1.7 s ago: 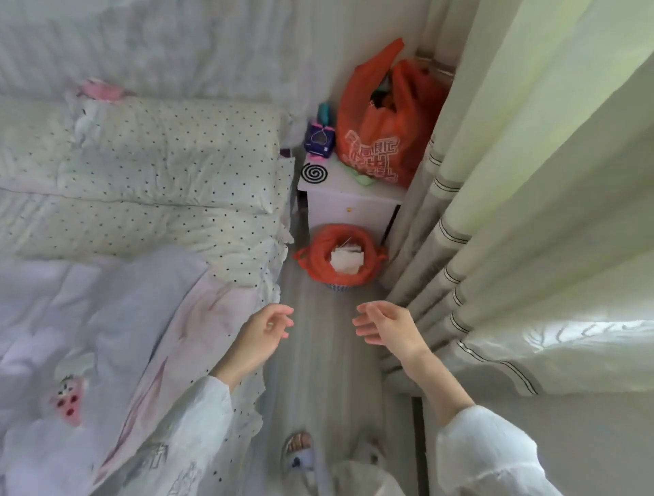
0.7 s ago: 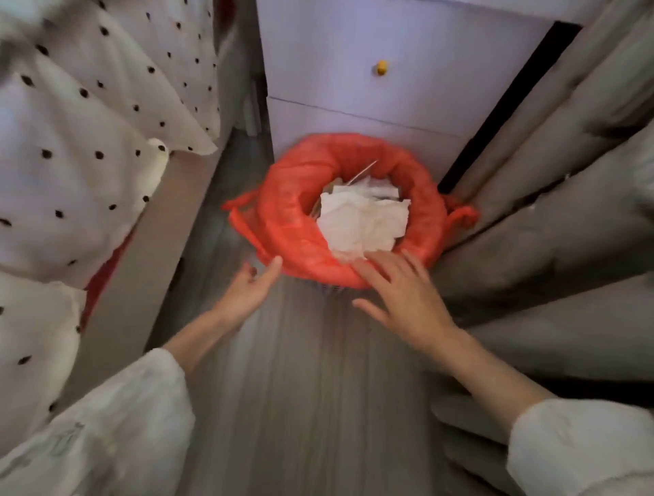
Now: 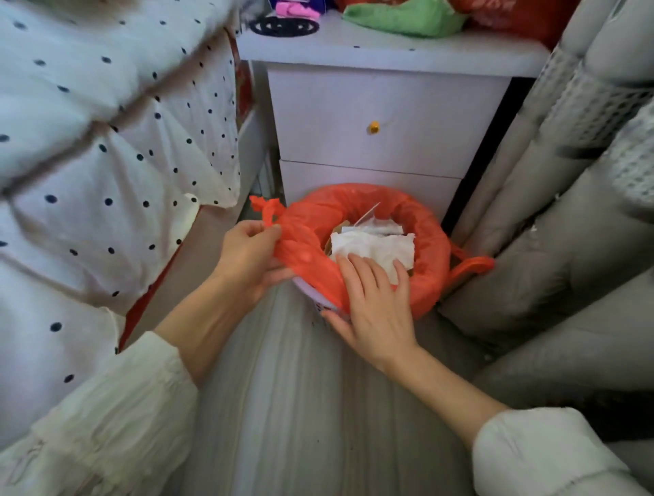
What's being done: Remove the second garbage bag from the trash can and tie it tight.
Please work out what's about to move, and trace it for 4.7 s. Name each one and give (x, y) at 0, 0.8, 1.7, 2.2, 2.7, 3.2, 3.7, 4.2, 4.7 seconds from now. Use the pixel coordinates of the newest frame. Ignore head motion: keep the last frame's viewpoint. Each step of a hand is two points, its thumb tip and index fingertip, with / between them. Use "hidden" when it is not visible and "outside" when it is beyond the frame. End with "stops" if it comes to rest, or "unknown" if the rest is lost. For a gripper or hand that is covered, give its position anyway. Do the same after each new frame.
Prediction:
red plastic garbage bag: (358, 245) (359, 246) (356, 245) (350, 221) (344, 254) (353, 257) (352, 258) (353, 262) (355, 250)
lavender perforated plastic trash can: (319, 298) (319, 298) (319, 298) (319, 298) (319, 298) (353, 322) (344, 324) (347, 325) (351, 313)
left hand: (281, 226)/(281, 228) (251, 191)/(267, 192) (279, 123)/(292, 130) outside (324, 149)/(277, 104) (366, 151)/(354, 143) (305, 158)/(307, 166) (322, 170)/(310, 172) (318, 129)/(322, 140)
right hand: (328, 312)/(344, 258) (461, 236)/(457, 227) (402, 194)/(394, 196) outside/(431, 13) (393, 165)/(467, 132) (430, 195)/(415, 199) (455, 176)/(435, 190) (423, 194)/(404, 207) (443, 132)/(424, 149)

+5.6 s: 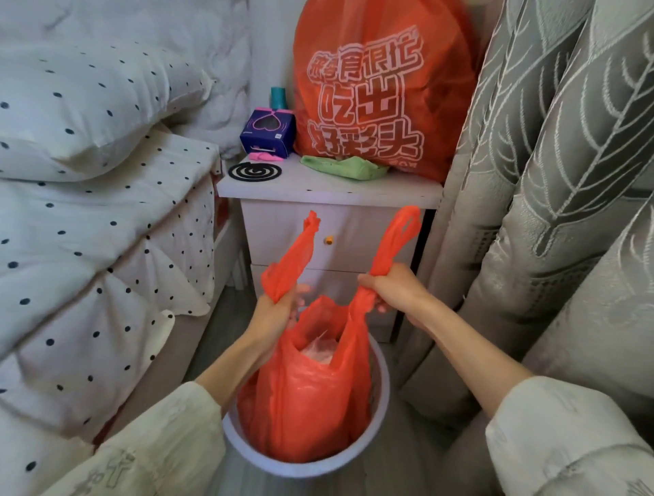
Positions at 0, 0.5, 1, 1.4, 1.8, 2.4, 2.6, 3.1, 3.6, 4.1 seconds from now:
red plastic garbage bag: (307, 384) (314, 388) (298, 385) (308, 350) (299, 301) (204, 382) (199, 449) outside outside outside
lavender perforated plastic trash can: (309, 460) (320, 455) (305, 461) (316, 430) (332, 392) (344, 358) (334, 375) stops
left hand: (296, 281)/(311, 286) (333, 294)/(340, 295) (298, 282)/(301, 299) (254, 242)/(257, 258) (242, 181)/(251, 200) (168, 183)/(174, 205) (168, 269)/(172, 290) (252, 410)/(267, 410) (193, 407)/(205, 415) (200, 414)/(205, 449)
right hand: (359, 278)/(361, 294) (344, 269)/(339, 266) (369, 362)/(369, 354) (393, 360)/(390, 357) (396, 361)/(393, 356) (381, 336)/(391, 318) (306, 327)/(296, 324) (292, 427)/(288, 410) (246, 427)/(245, 436) (311, 417)/(314, 432)

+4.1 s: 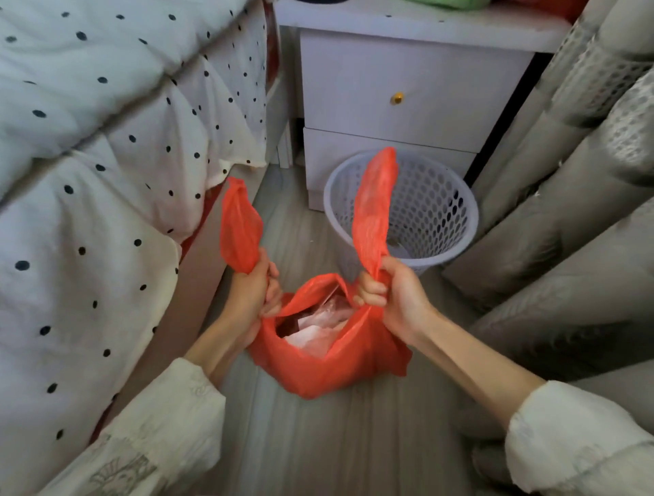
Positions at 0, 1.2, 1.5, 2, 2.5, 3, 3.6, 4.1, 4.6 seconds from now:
red plastic garbage bag: (329, 337) (339, 362) (338, 362) (332, 354) (337, 345) (341, 347) (337, 372) (341, 364) (336, 370)
left hand: (266, 247)/(273, 273) (340, 310)/(333, 320) (325, 299)/(315, 303) (336, 274)/(335, 296) (317, 269)/(324, 267) (279, 229)/(302, 251) (264, 284)/(272, 293) (281, 294)/(280, 312) (305, 288)/(316, 293)
right hand: (369, 263)/(375, 271) (382, 255)/(373, 296) (348, 299)/(369, 319) (367, 288)/(362, 279) (374, 284)/(370, 279) (432, 251)/(427, 275) (436, 295)/(434, 324) (429, 301)/(417, 314) (370, 308)/(360, 318)

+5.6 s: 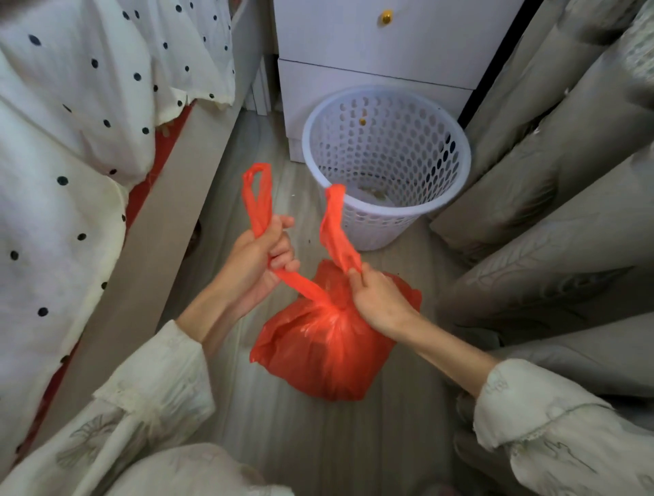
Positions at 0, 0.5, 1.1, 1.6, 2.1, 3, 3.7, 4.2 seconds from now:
red plastic garbage bag: (329, 337) (307, 380) (333, 347) (332, 331) (325, 358) (311, 358) (327, 346) (332, 339)
left hand: (280, 214)/(294, 222) (292, 209)/(304, 221) (327, 290)/(312, 310) (313, 280)/(321, 284) (341, 319)/(345, 307) (337, 308)/(332, 310) (325, 303)/(331, 286) (326, 289)/(314, 299)
right hand: (350, 262)/(349, 268) (300, 317)/(303, 321) (349, 271)/(345, 303) (341, 305)/(341, 309) (342, 324)/(331, 318) (344, 300)/(340, 293) (346, 301)/(342, 287) (362, 280)/(358, 270)

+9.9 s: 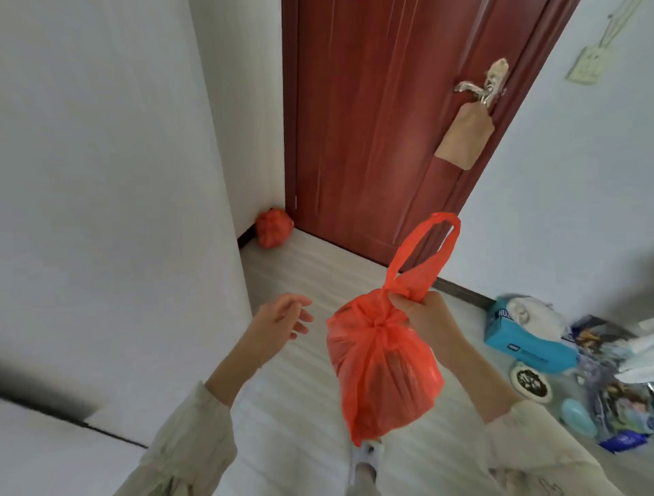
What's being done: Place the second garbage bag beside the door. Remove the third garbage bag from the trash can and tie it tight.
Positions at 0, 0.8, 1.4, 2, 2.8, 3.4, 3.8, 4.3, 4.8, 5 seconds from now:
red plastic garbage bag: (383, 363) (309, 189) (249, 195) (245, 234) (246, 236) (246, 236) hidden hidden hidden hidden
left hand: (298, 302)/(312, 304) (272, 184)/(278, 182) (233, 194)/(237, 189) (242, 240)/(244, 234) (241, 204)/(242, 203) (293, 205)/(288, 199) (395, 274)/(382, 274) (422, 490)/(400, 484) unknown
right hand: (384, 292)/(386, 302) (305, 169)/(308, 169) (255, 186)/(253, 182) (246, 226)/(244, 227) (252, 191)/(250, 191) (262, 188)/(268, 189) (333, 251)/(346, 252) (289, 437)/(311, 447) unknown

